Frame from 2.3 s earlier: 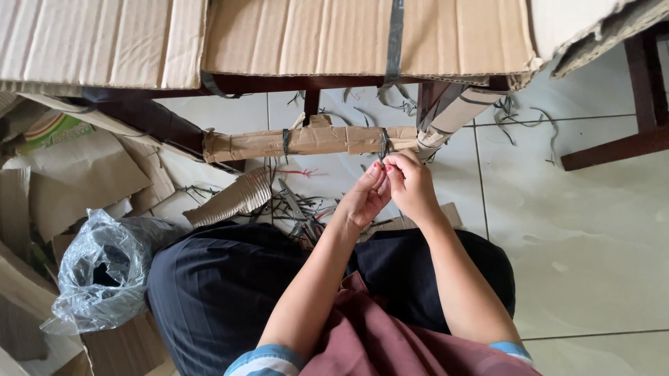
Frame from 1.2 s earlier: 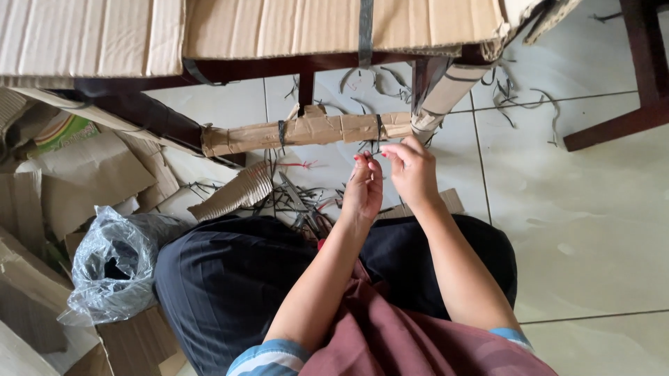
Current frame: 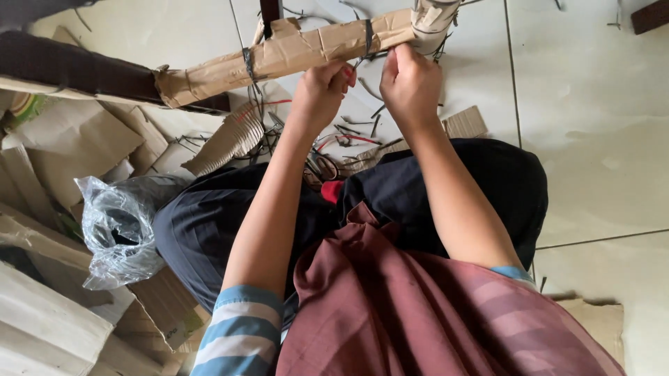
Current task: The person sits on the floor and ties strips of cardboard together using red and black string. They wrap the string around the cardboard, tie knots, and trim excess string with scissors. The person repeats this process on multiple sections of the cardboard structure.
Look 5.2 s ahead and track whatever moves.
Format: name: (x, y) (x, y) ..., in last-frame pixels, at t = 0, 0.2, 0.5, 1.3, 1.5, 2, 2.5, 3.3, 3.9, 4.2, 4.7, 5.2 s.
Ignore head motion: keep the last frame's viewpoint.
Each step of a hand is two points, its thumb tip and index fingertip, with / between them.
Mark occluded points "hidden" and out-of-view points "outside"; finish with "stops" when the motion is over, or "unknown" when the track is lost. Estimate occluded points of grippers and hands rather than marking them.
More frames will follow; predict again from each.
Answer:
piece of black string: (368, 44) (366, 45) (366, 42) (351, 14) (346, 16) (366, 40) (368, 34) (370, 41) (371, 37) (367, 37) (368, 40) (364, 37)
left hand: (338, 74)/(348, 89) (339, 77)/(348, 88) (338, 77)/(348, 85) (331, 68)/(320, 49) (348, 35)/(353, 34) (360, 37)/(363, 34) (369, 42)/(375, 41) (368, 60)/(366, 58) (369, 59)/(368, 55) (367, 56)/(367, 55) (361, 61)/(363, 57) (358, 62)/(359, 58)
right hand: (394, 52)/(395, 66) (397, 48)/(393, 61) (364, 55)/(361, 70) (320, 9)/(330, 27) (333, 13)/(340, 29) (367, 72)/(363, 70) (373, 64)/(377, 70) (368, 48)/(394, 35) (389, 45)/(386, 43) (368, 58)/(376, 46) (369, 49)/(374, 54) (374, 55)/(364, 44)

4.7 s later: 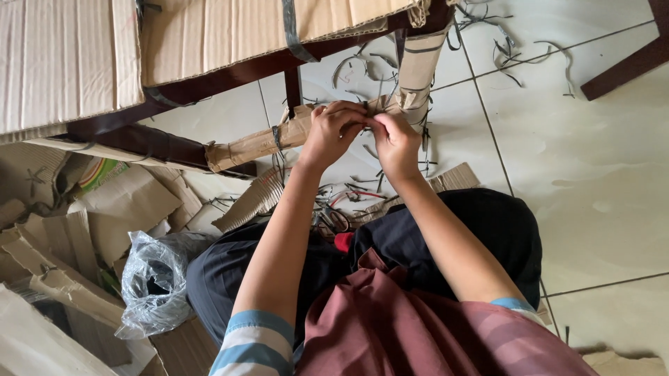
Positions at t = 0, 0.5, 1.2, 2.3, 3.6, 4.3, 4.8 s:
scissors with black and red handles: (330, 218) (330, 218) (330, 218) (330, 218) (330, 218) (330, 218) (351, 178)
left hand: (363, 125)/(364, 122) (360, 126)/(361, 123) (360, 122)/(360, 124) (364, 127)/(359, 128) (361, 259)/(363, 258) (359, 257)/(361, 257) (350, 251)/(346, 237)
right hand: (368, 115)/(372, 119) (372, 120)/(364, 113) (368, 125)/(368, 125) (373, 128)/(367, 127) (337, 223)/(344, 223) (353, 213)/(363, 209) (329, 205)/(349, 202)

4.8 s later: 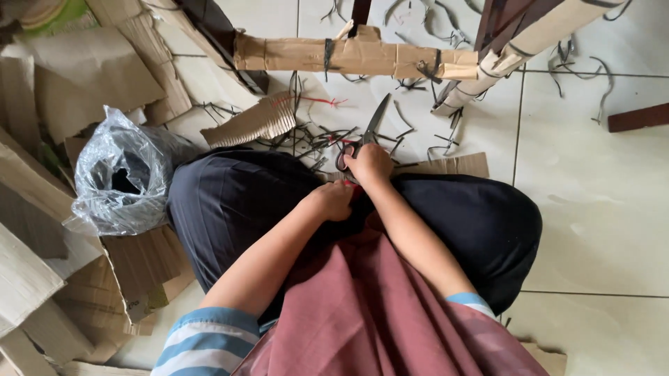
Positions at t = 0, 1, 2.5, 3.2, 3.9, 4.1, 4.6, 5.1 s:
scissors with black and red handles: (368, 135) (454, 166) (441, 149) (430, 139) (375, 142) (398, 135) (387, 145) (387, 145)
left hand: (349, 208)/(346, 193) (422, 98)/(420, 99) (420, 108)/(420, 109) (417, 109)/(417, 108) (342, 208)/(345, 208) (358, 215)/(358, 209) (357, 222)/(358, 205) (365, 251)/(369, 244)
right hand: (344, 156)/(363, 159) (501, 200)/(424, 208) (479, 159)/(448, 179) (467, 141)/(444, 161) (389, 165)/(403, 164) (405, 155)/(412, 151) (409, 145)/(410, 145) (430, 154)/(440, 159)

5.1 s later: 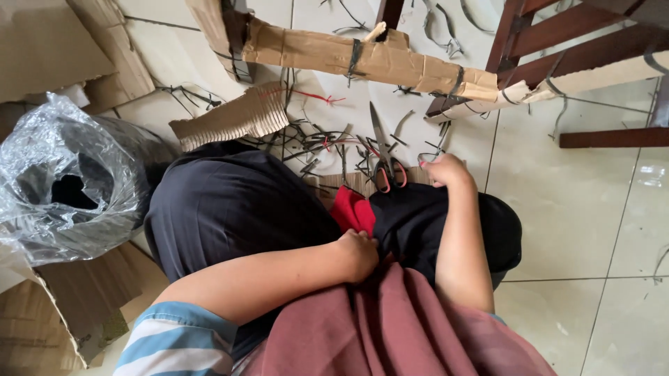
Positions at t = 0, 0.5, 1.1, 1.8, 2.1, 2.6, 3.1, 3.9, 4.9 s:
scissors with black and red handles: (384, 153) (382, 148) (424, 131) (407, 117) stops
piece of black string: hidden hidden (403, 131) (376, 141) (385, 156) (293, 75) (290, 80) (290, 68) (276, 61)
left hand: (364, 263)/(366, 254) (375, 250)/(377, 252) (379, 249)/(380, 251) (374, 234)/(373, 237) (348, 186)/(343, 159) (292, 106)/(295, 104) (285, 113)/(284, 121) (291, 90)/(286, 78) (263, 102)/(276, 109)
right hand: (425, 164)/(431, 168) (373, 180)/(396, 156) (421, 151)/(432, 142) (384, 145)/(384, 145) (391, 146)/(393, 144) (286, 50)/(297, 47) (270, 53)/(275, 31) (279, 38)/(301, 44) (272, 77)/(265, 60)

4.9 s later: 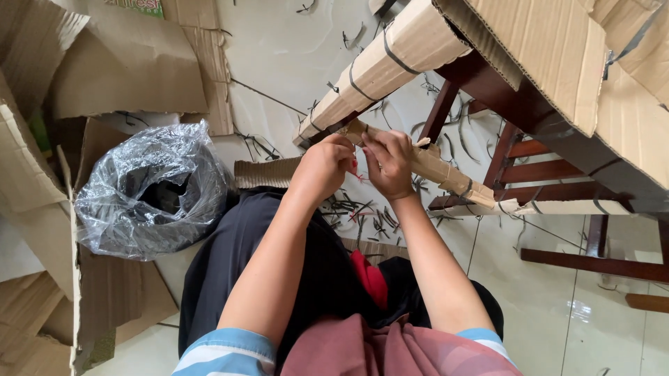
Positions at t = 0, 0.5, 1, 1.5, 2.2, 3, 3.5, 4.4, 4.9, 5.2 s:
piece of black string: (362, 137) (365, 134) (366, 137) (366, 137) (366, 139) (366, 143) (366, 138) (380, 138) (374, 127) (371, 134)
left hand: (345, 161)/(353, 168) (351, 146)/(358, 140) (360, 143)/(368, 131) (365, 156)/(366, 122) (357, 157)/(363, 119) (353, 166)/(355, 154) (347, 175)/(359, 179) (376, 144)/(376, 130) (368, 132)/(368, 131) (370, 132)/(367, 132)
right hand: (361, 146)/(360, 135) (363, 143)/(362, 144) (371, 152)/(366, 154) (374, 137)/(370, 142) (362, 155)/(363, 157) (370, 148)/(369, 151) (373, 116)/(374, 121) (387, 137)/(387, 140) (387, 150)/(382, 119) (375, 133)/(377, 133)

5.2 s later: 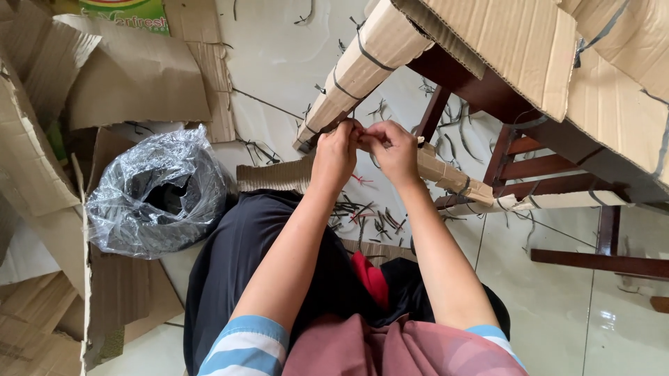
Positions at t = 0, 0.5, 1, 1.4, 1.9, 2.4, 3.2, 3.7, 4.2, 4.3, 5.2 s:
scissors with black and red handles: (415, 232) (415, 232) (415, 232) (415, 232) (415, 232) (415, 232) (415, 232) (435, 217) (425, 217) (426, 220) (398, 194)
left hand: (359, 131)/(356, 131) (352, 134)/(355, 127) (353, 138)/(351, 126) (360, 138)/(358, 134) (360, 138)/(356, 138) (340, 153)/(340, 156) (358, 154)/(357, 154) (356, 156)/(361, 154) (362, 150)/(362, 151) (360, 150)/(358, 151) (341, 150)/(340, 150)
right hand: (364, 132)/(365, 131) (359, 134)/(355, 137) (355, 135)/(358, 134) (362, 136)/(358, 136) (363, 137)/(358, 138) (370, 125)/(368, 125) (350, 182)/(349, 182) (414, 240)/(415, 238) (390, 242)/(401, 241) (393, 241)/(402, 241) (393, 223)/(387, 223)

